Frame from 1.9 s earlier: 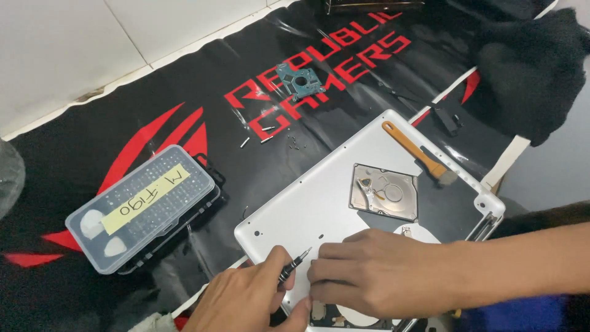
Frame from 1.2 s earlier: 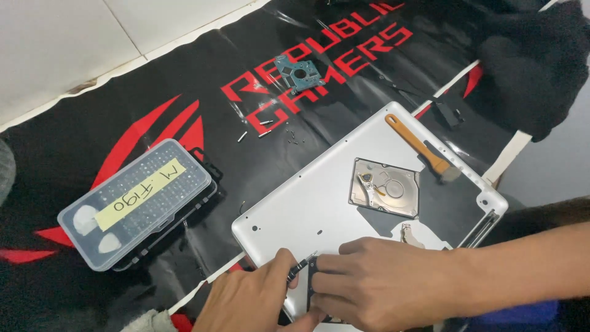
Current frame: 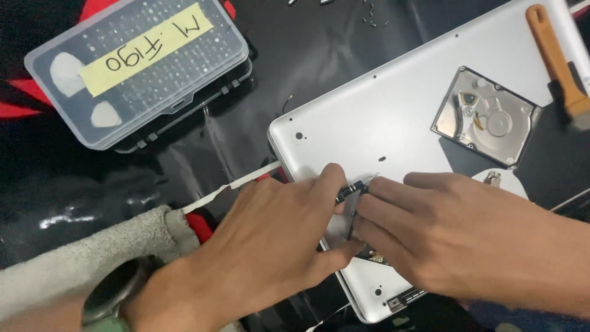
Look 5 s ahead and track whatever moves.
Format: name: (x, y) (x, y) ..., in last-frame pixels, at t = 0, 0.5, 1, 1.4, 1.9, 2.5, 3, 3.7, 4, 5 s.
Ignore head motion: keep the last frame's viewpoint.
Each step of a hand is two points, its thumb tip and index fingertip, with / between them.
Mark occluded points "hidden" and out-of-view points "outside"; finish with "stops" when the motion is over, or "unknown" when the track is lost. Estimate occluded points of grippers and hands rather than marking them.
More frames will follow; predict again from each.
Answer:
left hand: (357, 245)/(326, 208) (359, 244)/(323, 205) (361, 245)/(325, 208) (361, 245)/(328, 211) (363, 241)/(327, 211) (364, 240)/(331, 211) (368, 239)/(333, 210) (355, 245)/(334, 210) (352, 243)/(332, 197) (361, 217)/(334, 215)
right hand: (377, 228)/(378, 225) (381, 223)/(383, 220) (391, 224)/(402, 222) (399, 16)/(408, 14) (391, 9)/(395, 8) (393, 12)/outside (381, 10)/(379, 5) (387, 210)/(383, 205) (364, 231)/(363, 229) (392, 228)/(391, 223)

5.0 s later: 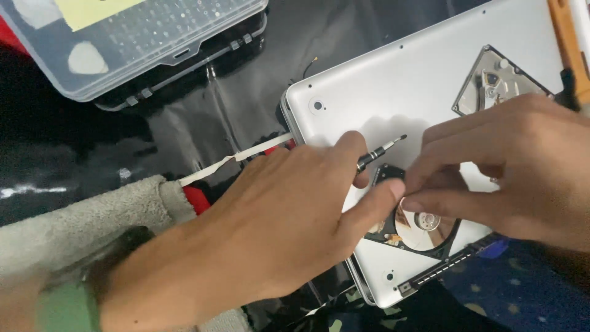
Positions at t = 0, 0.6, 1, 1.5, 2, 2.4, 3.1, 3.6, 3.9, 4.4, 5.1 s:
black and white screwdriver with yellow label: (371, 157) (557, 235) (524, 251) (481, 233) (460, 240) (447, 250) (423, 232) (453, 235) (449, 241) (441, 254) outside
left hand: (397, 189)/(357, 188) (450, 246)/(456, 231) (448, 264)/(468, 231) (422, 248)/(443, 208) (409, 250)/(433, 215) (411, 263)/(433, 228) (419, 263)/(441, 228) (353, 228)/(359, 208) (357, 244)/(365, 203) (375, 247)/(383, 209) (441, 292)/(453, 229)

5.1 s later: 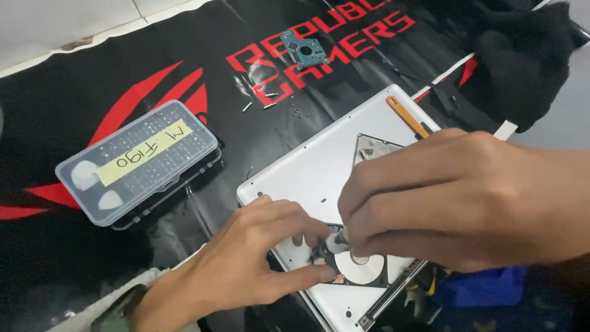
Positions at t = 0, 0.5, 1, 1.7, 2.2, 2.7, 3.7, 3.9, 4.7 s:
black and white screwdriver with yellow label: (341, 241) (257, 121) (207, 130) (222, 148) (214, 150) (202, 141) (235, 176) stops
left hand: (332, 278)/(331, 238) (276, 179)/(282, 175) (259, 170)/(258, 170) (273, 182)/(261, 180) (264, 182)/(259, 194) (250, 175)/(255, 173) (247, 186)/(252, 180) stops
right hand: (362, 247)/(359, 244) (419, 71)/(407, 62) (326, 55)/(318, 55) (306, 114)/(296, 103) (294, 104)/(298, 104) (329, 243)/(332, 243) (305, 255)/(307, 253) (313, 253)/(314, 252) (330, 239)/(310, 252)

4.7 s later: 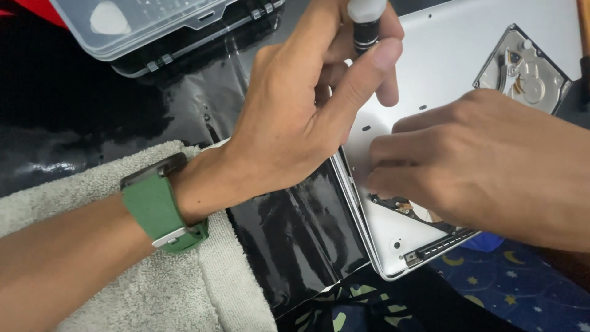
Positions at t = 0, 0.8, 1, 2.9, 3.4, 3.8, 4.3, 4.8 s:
black and white screwdriver with yellow label: (366, 17) (509, 159) (488, 168) hidden hidden hidden (459, 168) (457, 174)
left hand: (392, 49)/(391, 39) (433, 212)/(464, 159) (432, 210)/(435, 173) (448, 209)/(477, 189) (437, 214)/(473, 186) (399, 227)/(441, 163) (391, 208)/(427, 152) (390, 206)/(431, 145)
right hand: (413, 168)/(382, 178) (470, 171)/(481, 176) (506, 188)/(505, 140) unknown

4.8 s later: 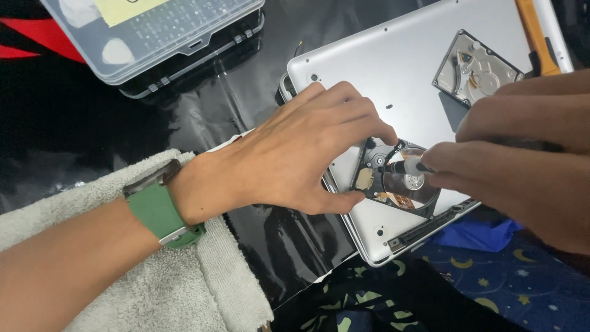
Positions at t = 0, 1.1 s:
right hand: (446, 190)/(419, 150) (462, 191)/(423, 168)

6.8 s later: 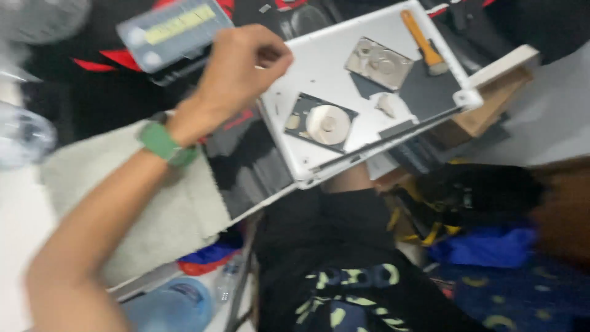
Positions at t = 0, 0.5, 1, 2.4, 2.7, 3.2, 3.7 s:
black and white screwdriver with yellow label: hidden hidden outside (396, 170) (391, 168) stops
left hand: (288, 59)/(288, 60) (284, 100)/(285, 94) (282, 106)/(284, 99) (275, 102)/(264, 100) (274, 97)/(264, 100) (281, 106)/(277, 106) (279, 96)/(271, 96)

